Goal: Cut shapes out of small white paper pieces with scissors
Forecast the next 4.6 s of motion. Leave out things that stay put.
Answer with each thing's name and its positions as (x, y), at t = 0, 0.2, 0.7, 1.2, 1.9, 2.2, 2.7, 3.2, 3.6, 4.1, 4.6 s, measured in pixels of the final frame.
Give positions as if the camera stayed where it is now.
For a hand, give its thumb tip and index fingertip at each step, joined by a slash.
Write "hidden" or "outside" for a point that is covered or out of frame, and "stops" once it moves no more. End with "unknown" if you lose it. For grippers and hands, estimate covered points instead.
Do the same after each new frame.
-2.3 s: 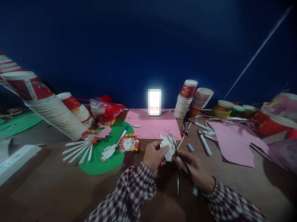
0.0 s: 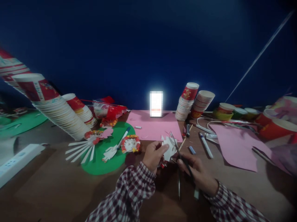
black-handled scissors: (179, 154) (178, 154) (183, 156) (182, 161) (182, 156) (188, 157) (197, 150) (195, 148) (194, 149) (192, 152) (192, 153)
larger white paper cutout: (169, 148) (168, 148) (130, 154) (122, 195) (150, 181) stops
small white paper figure cutout: (110, 153) (110, 153) (110, 153) (110, 153) (110, 153) (110, 153) (108, 161) (106, 170) (144, 190) (145, 186) (146, 192)
left hand: (169, 144)/(168, 148) (168, 144)/(167, 144) (126, 162)/(129, 149) (121, 200)/(123, 182) (108, 190)/(114, 184) (127, 178)/(128, 173) (110, 156)/(109, 153) (103, 165)/(104, 166) (147, 177)/(145, 179) (149, 175)/(146, 175) (152, 180)/(148, 178)
right hand: (177, 161)/(171, 158) (176, 162)/(170, 154) (180, 166)/(172, 152) (178, 173)/(171, 157) (177, 166)/(173, 153) (181, 161)/(178, 151) (189, 155)/(189, 153) (187, 155)/(185, 148) stops

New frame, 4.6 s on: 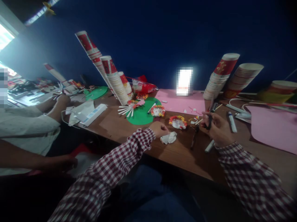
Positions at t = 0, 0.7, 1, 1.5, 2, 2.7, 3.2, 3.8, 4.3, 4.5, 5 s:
black-handled scissors: (210, 116) (208, 116) (185, 135) (176, 146) (175, 145) (194, 125) (146, 116) (137, 122) (138, 109) (140, 108) (147, 100)
larger white paper cutout: (171, 138) (172, 137) (173, 136) (172, 136) (172, 136) (167, 129) (137, 115) (130, 115) (133, 123) (135, 122) (134, 119)
small white paper figure cutout: (165, 139) (167, 138) (169, 138) (168, 138) (168, 139) (161, 132) (133, 120) (125, 120) (128, 128) (131, 127) (131, 123)
left hand: (171, 133)/(167, 133) (171, 133)/(168, 134) (171, 131)/(168, 133) (172, 132)/(169, 133) (172, 133)/(169, 134) (165, 125)/(162, 128) (133, 110)/(131, 115) (124, 112)/(125, 116) (129, 118)/(128, 121) (130, 118)/(130, 120) (130, 116)/(130, 117)
right hand: (203, 115)/(202, 113) (201, 117)/(200, 114) (186, 139)/(182, 129) (179, 152)/(175, 143) (180, 152)/(176, 144) (186, 134)/(185, 125) (137, 120)/(141, 114) (129, 124)/(135, 119) (128, 114)/(134, 108) (131, 115)/(136, 108) (137, 102)/(142, 99)

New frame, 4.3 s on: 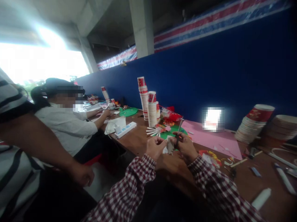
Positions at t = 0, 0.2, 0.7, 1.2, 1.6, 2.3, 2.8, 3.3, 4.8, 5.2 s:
black-handled scissors: (178, 135) (180, 134) (185, 128) (186, 139) (177, 141) (185, 144) (185, 143) (185, 141) (256, 160) (238, 153)
larger white paper cutout: (169, 146) (171, 146) (168, 142) (168, 144) (168, 144) (177, 141) (175, 137) (172, 135) (245, 169) (217, 147)
small white paper figure cutout: (166, 149) (167, 149) (166, 146) (166, 147) (166, 147) (174, 145) (178, 147) (175, 148) stops
left hand: (168, 140)/(165, 143) (168, 141)/(167, 142) (166, 138)/(165, 139) (168, 140)/(166, 140) (169, 138)/(166, 139) (177, 137)/(174, 139) (175, 134)/(171, 135) (173, 131)/(170, 133) (244, 170)/(248, 169) (219, 147)/(220, 148)
right hand: (170, 137)/(173, 133) (172, 139)/(175, 134) (177, 129)/(180, 127) (178, 141)/(179, 139) (171, 144)/(172, 138) (179, 145)/(181, 140) (182, 147)/(181, 141) (182, 143)/(181, 140) (245, 160)/(238, 158) (229, 154)/(228, 150)

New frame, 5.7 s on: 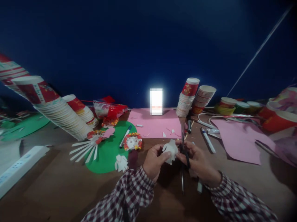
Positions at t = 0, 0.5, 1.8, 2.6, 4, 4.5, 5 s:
black-handled scissors: (183, 146) (190, 141) (184, 154) hidden (186, 146) (181, 148) (174, 153)
larger white paper cutout: (170, 151) (168, 149) (177, 152) (170, 154) (168, 153) (165, 148) (161, 146)
left hand: (173, 152)/(171, 148) (169, 147)/(167, 146) (163, 146)/(170, 138) (175, 156)/(172, 148) (173, 154)/(170, 149) (168, 148)/(163, 144) (166, 145)/(161, 143)
right hand: (177, 155)/(175, 143) (183, 146)/(181, 139) (180, 157)/(172, 147) unknown

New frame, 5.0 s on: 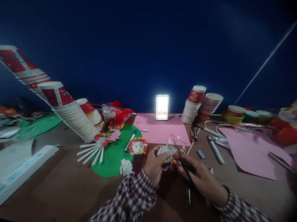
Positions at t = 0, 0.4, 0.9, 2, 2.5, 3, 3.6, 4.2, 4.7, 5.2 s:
larger white paper cutout: (167, 152) (161, 151) (165, 153) (166, 158) (167, 158) stops
left hand: (172, 151)/(168, 149) (167, 147)/(162, 145) (171, 150)/(165, 148) (174, 153)/(169, 151) (174, 154)/(171, 154) (174, 155)/(171, 153) (174, 157)/(171, 156) (174, 158)/(172, 157) (175, 161)/(174, 160) (176, 160)/(174, 160)
right hand: (178, 168)/(172, 157) (177, 173)/(170, 166) (178, 171)/(171, 168) (182, 174)/(172, 164) (184, 175)/(174, 166) (184, 175)/(174, 167) (185, 177)/(175, 169) (184, 178)/(177, 172) (184, 179)/(178, 175) (184, 179)/(179, 176)

